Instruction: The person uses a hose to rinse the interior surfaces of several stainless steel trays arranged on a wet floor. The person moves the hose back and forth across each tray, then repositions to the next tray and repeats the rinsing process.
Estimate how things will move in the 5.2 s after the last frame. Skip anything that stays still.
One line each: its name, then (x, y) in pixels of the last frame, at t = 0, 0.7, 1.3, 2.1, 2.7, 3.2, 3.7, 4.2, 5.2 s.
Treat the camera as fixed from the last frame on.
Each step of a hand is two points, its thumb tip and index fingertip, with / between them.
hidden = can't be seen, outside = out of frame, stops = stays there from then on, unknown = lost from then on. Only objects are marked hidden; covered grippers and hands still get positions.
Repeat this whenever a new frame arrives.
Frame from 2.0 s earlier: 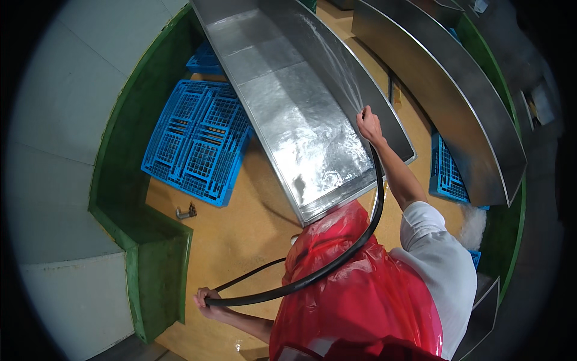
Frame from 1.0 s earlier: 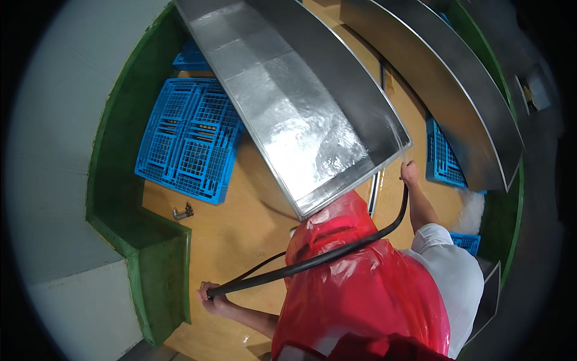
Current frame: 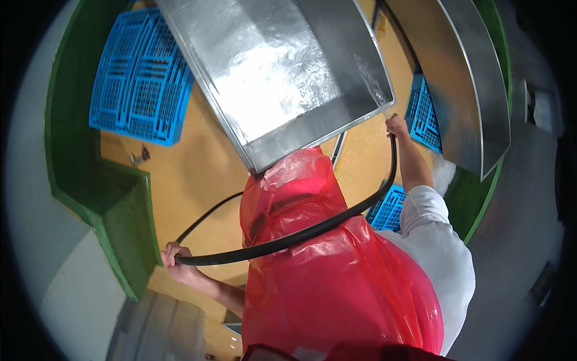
black rubber hose: (307, 235) (331, 251) (336, 228) (263, 230) (250, 271) (244, 305) (256, 311) (270, 319) (272, 326)
left hand: (162, 252)/(170, 263) (174, 277)/(179, 276) (193, 264)/(196, 263) (273, 306)/(275, 305) (342, 293)/(337, 294) (346, 285)/(341, 288) (335, 301)/(331, 304) (333, 309)/(332, 310) (329, 320)/(328, 320)
right hand: (390, 121)/(391, 122) (325, 138)/(328, 138) (391, 105)/(392, 107) (201, 165)/(200, 162) (223, 295)/(222, 293) (282, 331)/(280, 329) (248, 330)/(245, 329) (243, 332)/(241, 330) (226, 324)/(223, 321)

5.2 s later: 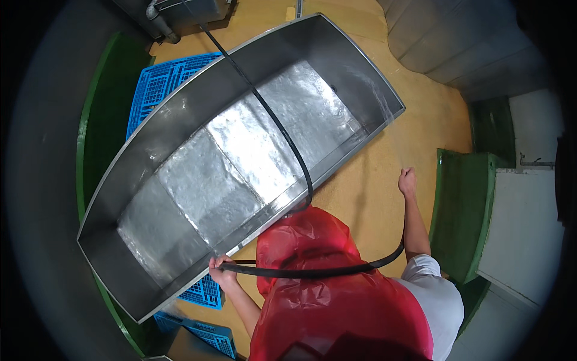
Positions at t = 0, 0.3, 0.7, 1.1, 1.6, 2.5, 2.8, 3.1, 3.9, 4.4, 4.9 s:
black rubber hose: (329, 272) (316, 277) (307, 279) (307, 277) (316, 273) (321, 214) (317, 224) (314, 222) (326, 304) (330, 281) (326, 305)
left hand: (211, 258)/(215, 264) (207, 242)/(209, 249) (204, 243)/(205, 249) (203, 244)/(205, 250) (207, 252)/(209, 258) (211, 261)/(214, 266) (209, 267)/(211, 271) (206, 265)/(209, 270) (213, 284)/(217, 290) (235, 301)/(240, 308) (235, 315)/(240, 320)
right hand: (402, 167)/(405, 170) (401, 163)/(405, 167) (395, 179)/(400, 182) (391, 167)/(396, 168) (390, 159)/(395, 160) (374, 120)/(377, 120) (340, 135)/(345, 133) (357, 131)/(359, 129) (293, 196)/(296, 195) (299, 193)/(303, 191) (272, 212)/(276, 210)

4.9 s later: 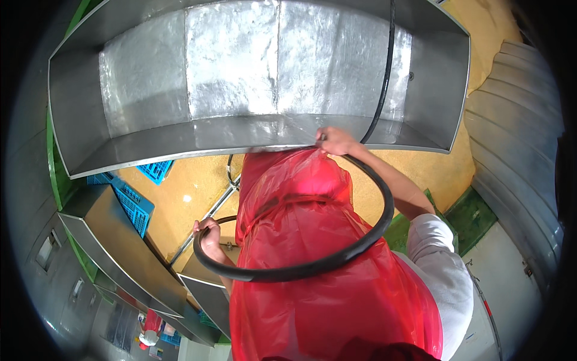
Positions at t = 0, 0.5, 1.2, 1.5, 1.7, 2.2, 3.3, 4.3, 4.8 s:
black rubber hose: (311, 269) (244, 291) (273, 226) (282, 232) (274, 258) (273, 211) (264, 162) (282, 179) (300, 186)
left hand: (194, 221)/(197, 229) (160, 220)/(163, 227) (190, 221)/(190, 228) (184, 222)/(184, 230) (178, 243)/(180, 249) (225, 275)/(228, 269) (244, 260)/(248, 264) (222, 250)/(225, 255) (209, 235)/(213, 242)
right hand: (319, 144)/(321, 144) (198, 151)/(200, 151) (333, 147)/(338, 147) (336, 148)/(339, 147) (251, 144)/(254, 142) (138, 145)/(141, 142) (122, 103)/(123, 99) (147, 61)/(149, 56) (327, 26)/(334, 24)

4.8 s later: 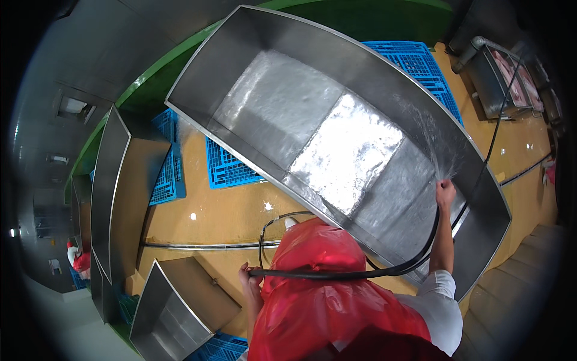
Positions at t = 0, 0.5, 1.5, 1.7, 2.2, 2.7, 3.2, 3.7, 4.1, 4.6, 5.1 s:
black rubber hose: (365, 274) (318, 288) (298, 304) (291, 303) (292, 292) (313, 296) (320, 300) (289, 285) (292, 266) (286, 253) (276, 252)
left hand: (245, 264)/(244, 271) (224, 243)/(221, 250) (235, 209)/(232, 212) (239, 199)/(237, 202) (230, 183)/(227, 188) (231, 191)/(227, 195) (252, 190)/(247, 194) (215, 203)/(213, 210) (214, 222)/(213, 228) (203, 220)/(202, 224) (207, 201)/(204, 207)
right hand: (439, 181)/(442, 182) (382, 169)/(386, 167) (411, 316)/(412, 319) (397, 315)/(397, 318) (409, 284)/(411, 286) (427, 297)/(426, 299) (415, 307)/(415, 309) (332, 215)/(335, 213) (309, 159)/(314, 160) (322, 149)/(330, 151) (334, 177)/(338, 175)

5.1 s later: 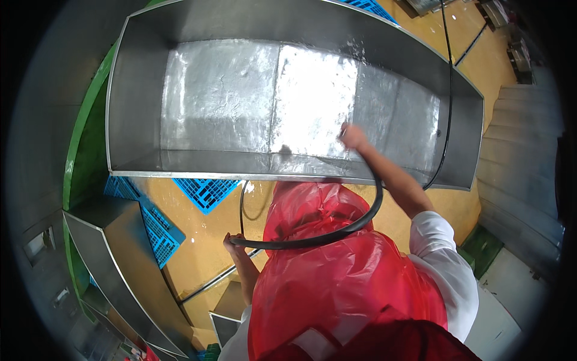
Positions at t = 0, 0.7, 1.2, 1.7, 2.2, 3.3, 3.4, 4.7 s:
black rubber hose: (329, 237) (327, 228) (320, 231) (348, 220) (373, 231) (347, 263) (341, 270) (277, 329)
left hand: (225, 234)/(228, 242) (224, 221)/(226, 226) (223, 210)/(226, 213) (251, 214)/(250, 215) (289, 237)/(288, 240) (270, 303)/(274, 306) (268, 307)/(272, 311) (199, 287)/(198, 292)
right hand: (340, 141)/(342, 136) (382, 155)/(382, 153) (393, 188)/(395, 186) (413, 174)/(415, 173) (412, 170)/(412, 169) (321, 169)/(328, 162) (308, 169)/(315, 161) (370, 318)/(375, 318)

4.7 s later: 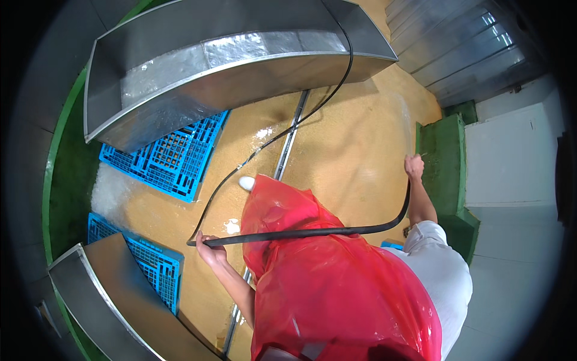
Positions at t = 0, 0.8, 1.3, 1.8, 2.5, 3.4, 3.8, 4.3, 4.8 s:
black rubber hose: (329, 231) (273, 249) (243, 257) (206, 281) (188, 338) outside outside outside outside
left hand: (198, 231)/(201, 240) (254, 328)/(256, 328) (269, 337)/(269, 336) (216, 342)/(221, 343) outside outside outside stops
right hand: (408, 156)/(413, 159) (173, 231)/(176, 228) (181, 299)/(180, 296) (121, 235)/(123, 231) (106, 307)/(107, 305) outside outside outside outside

